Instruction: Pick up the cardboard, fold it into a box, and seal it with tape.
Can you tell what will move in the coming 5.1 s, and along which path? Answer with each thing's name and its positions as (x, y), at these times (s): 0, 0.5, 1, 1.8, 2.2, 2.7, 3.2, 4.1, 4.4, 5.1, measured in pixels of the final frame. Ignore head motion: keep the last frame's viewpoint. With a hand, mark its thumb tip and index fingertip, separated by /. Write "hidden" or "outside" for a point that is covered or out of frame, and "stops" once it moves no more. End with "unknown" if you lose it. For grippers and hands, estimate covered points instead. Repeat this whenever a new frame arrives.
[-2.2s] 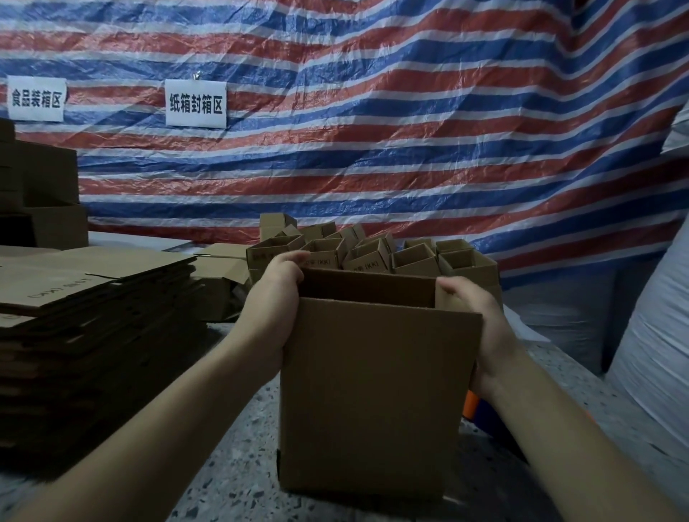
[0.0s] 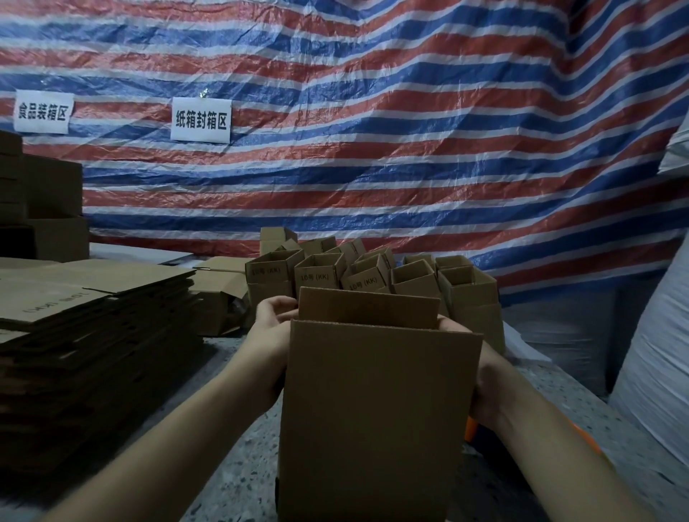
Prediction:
small cardboard box: (375, 407) (373, 408) (381, 410) (379, 411) (378, 425) (384, 438) (381, 437) (376, 435) (378, 431) (380, 427)
orange and blue tape dispenser: (490, 441) (490, 441) (490, 441) (490, 441) (490, 441) (490, 441) (490, 441) (515, 424) (538, 347) (467, 274)
left hand: (322, 327)/(306, 299) (325, 302)/(327, 339) (322, 333)/(339, 330) (329, 342)/(316, 265) (332, 337)/(330, 336) (425, 352)/(386, 309) (440, 392)/(409, 335) (444, 382)/(410, 331) (425, 359)/(412, 332) (397, 327)/(391, 297)
right hand: (418, 334)/(403, 330) (411, 339)/(400, 330) (418, 333)/(408, 335) (416, 330)/(409, 301) (423, 325)/(407, 333) (413, 341)/(408, 340) (461, 316)/(463, 322) (491, 433)/(514, 434) (505, 330)/(517, 355) (461, 230)/(429, 252)

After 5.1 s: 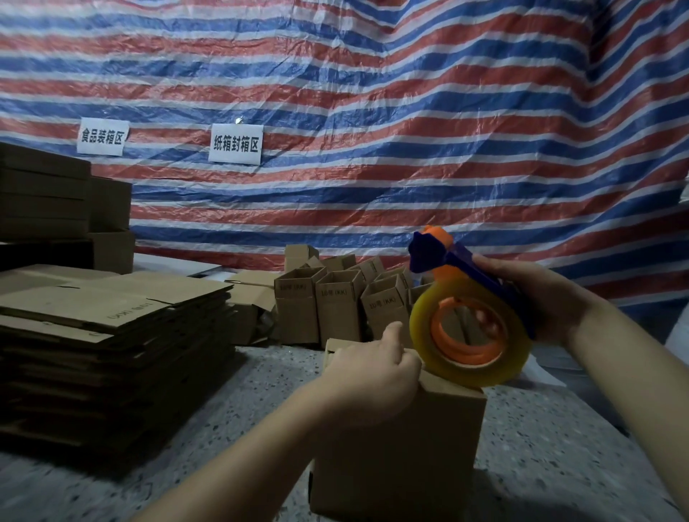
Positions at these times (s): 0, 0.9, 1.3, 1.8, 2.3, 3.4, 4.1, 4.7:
orange and blue tape dispenser: (470, 310) (459, 309) (454, 313) (497, 321) (470, 322) (451, 326) stops
left hand: (415, 346)/(410, 318) (380, 259)/(388, 268) (370, 292)/(379, 298) (347, 311)/(354, 310) (332, 310)/(334, 307) (320, 340)/(328, 360) (327, 340)/(330, 367) (300, 337)/(283, 328)
right hand: (470, 268)/(444, 282) (438, 267)/(427, 287) (424, 265)/(421, 288) (452, 279)/(460, 295) (425, 285)/(443, 301) (395, 304)/(426, 311) stops

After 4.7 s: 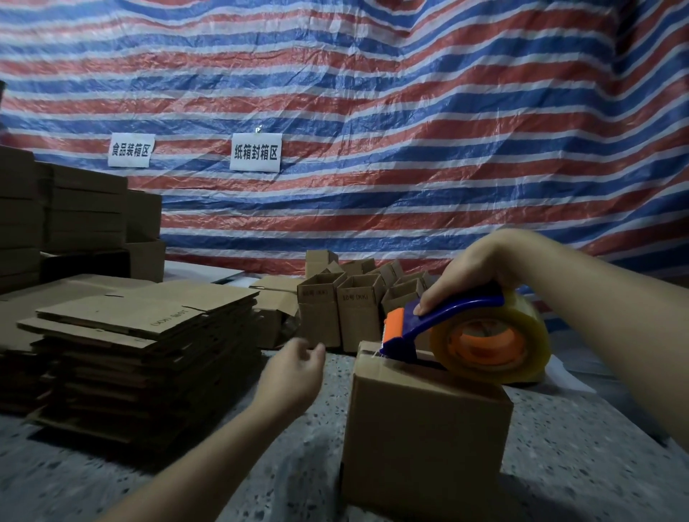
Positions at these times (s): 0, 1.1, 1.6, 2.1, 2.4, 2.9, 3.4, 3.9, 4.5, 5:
orange and blue tape dispenser: (474, 334) (507, 338) (518, 339) (546, 352) (552, 355) (589, 359) (595, 374) (650, 395) (661, 409) (648, 408)
left hand: (326, 343)/(309, 334) (397, 369)/(386, 325) (439, 401)/(412, 335) (447, 406)/(408, 352) (479, 410)/(440, 341) (481, 420)/(437, 355) (517, 430)/(471, 346) (523, 432)/(498, 358) (524, 435)/(513, 368) (525, 432)/(515, 369)
right hand: (417, 313)/(446, 319) (454, 323)/(479, 324) (461, 319)/(487, 327) (487, 335)/(511, 341) (488, 335)/(511, 343) (525, 336)/(550, 347) (526, 345)/(546, 357) (578, 361)/(599, 377) (590, 370)/(599, 386) (558, 384)/(596, 387)

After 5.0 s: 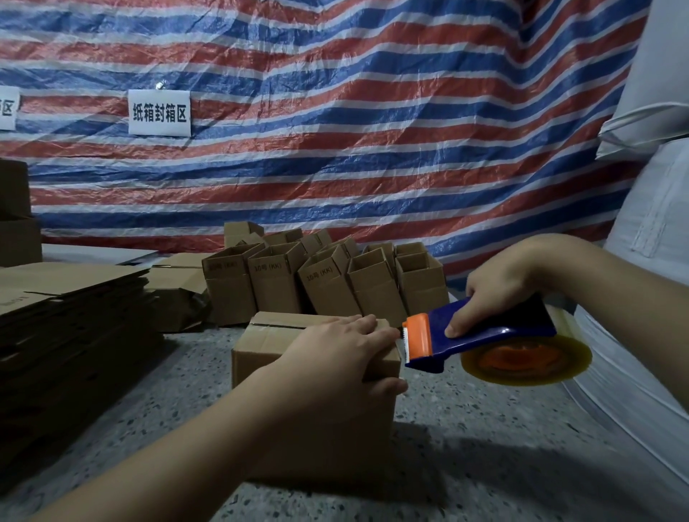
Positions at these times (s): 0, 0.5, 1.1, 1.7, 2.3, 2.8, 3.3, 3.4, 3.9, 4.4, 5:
small cardboard box: (314, 400) (314, 398) (312, 399) (314, 398) (316, 399) (317, 400) (316, 401) (316, 401) (319, 400) (318, 400) (323, 326)
orange and blue tape dispenser: (501, 341) (500, 383) (467, 399) (484, 414) stops
left hand: (406, 380)/(404, 321) (406, 382)/(404, 322) (407, 383)/(402, 323) (404, 381)/(401, 322) (405, 379)/(407, 320) (404, 382)/(390, 289) (329, 263)/(312, 244) (287, 263)/(262, 268) (273, 305)/(268, 340) (270, 301)/(271, 338) (247, 256)/(274, 294)
right hand: (441, 330)/(476, 329) (469, 389)/(489, 355) (433, 404)/(463, 408) (414, 312)/(396, 359) (396, 336)/(373, 350) (395, 326)/(375, 348) (402, 307)/(391, 339) (395, 295)/(390, 340) (390, 321)/(358, 350) (411, 318)/(401, 345) (409, 273)/(362, 297)

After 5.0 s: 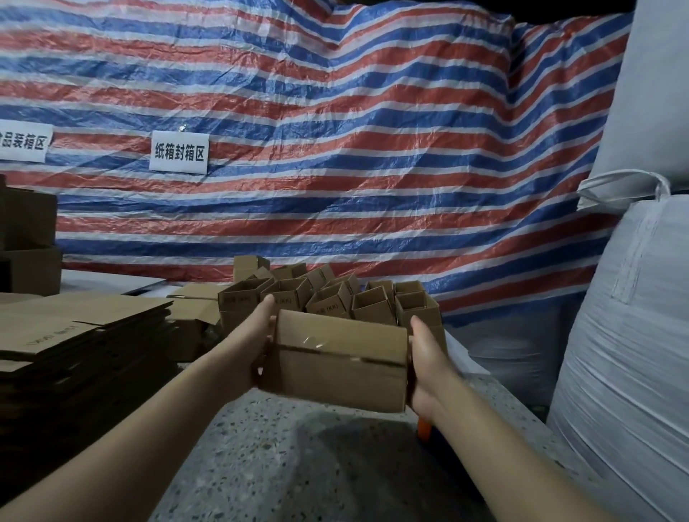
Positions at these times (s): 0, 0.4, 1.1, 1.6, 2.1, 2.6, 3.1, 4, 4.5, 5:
small cardboard box: (336, 361) (328, 372) (317, 400) (308, 344) (313, 337) (318, 332) (323, 328) (328, 325) stops
left hand: (274, 297)/(293, 330) (264, 318)/(289, 355) (290, 402)/(254, 351) (316, 360)/(255, 340) (325, 350)/(270, 344) (323, 342)/(288, 336) (322, 340)/(295, 333) (324, 335)/(302, 328) (323, 342)/(314, 341) (319, 328)/(327, 339)
right hand: (411, 315)/(370, 335) (385, 337)/(378, 332) (355, 409)/(380, 367) (305, 408)/(333, 355) (320, 380)/(333, 342) (321, 361)/(337, 335) (322, 351)/(345, 333) (335, 345)/(344, 338) (335, 351)/(353, 334) (339, 332)/(347, 322)

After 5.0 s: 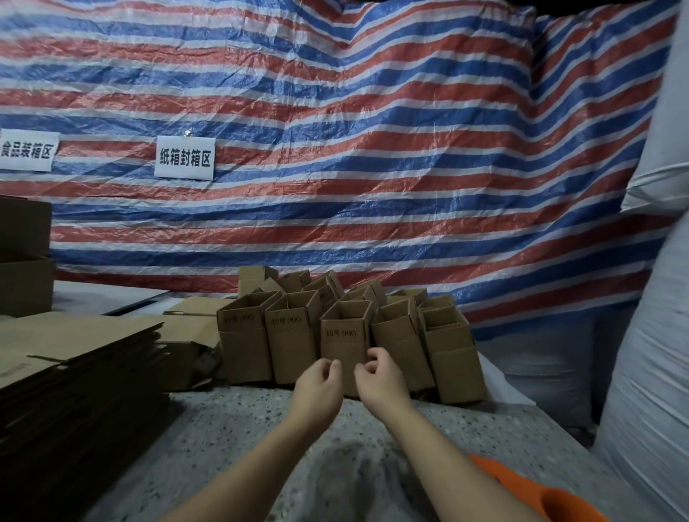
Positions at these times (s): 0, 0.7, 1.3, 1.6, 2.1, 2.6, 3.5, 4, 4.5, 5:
flat cardboard box blank: (56, 341) (56, 341) (56, 341) (49, 328) (56, 326) (157, 279) (319, 393) (330, 453) (331, 463) (328, 460)
left hand: (335, 357)/(345, 371) (263, 497)/(285, 501) outside (94, 351)/(76, 315) (39, 393)/(29, 388) (56, 286)/(49, 291) (217, 327)/(206, 267) (178, 367)/(227, 387) (194, 431)/(222, 421) (221, 433)/(232, 421)
right hand: (358, 361)/(368, 346) (400, 471)/(385, 469) outside outside/(362, 495) outside/(355, 505) (346, 509)/(364, 467) (441, 323)/(417, 362) (441, 400)/(418, 434) (451, 438)/(428, 438) (425, 393)/(446, 409)

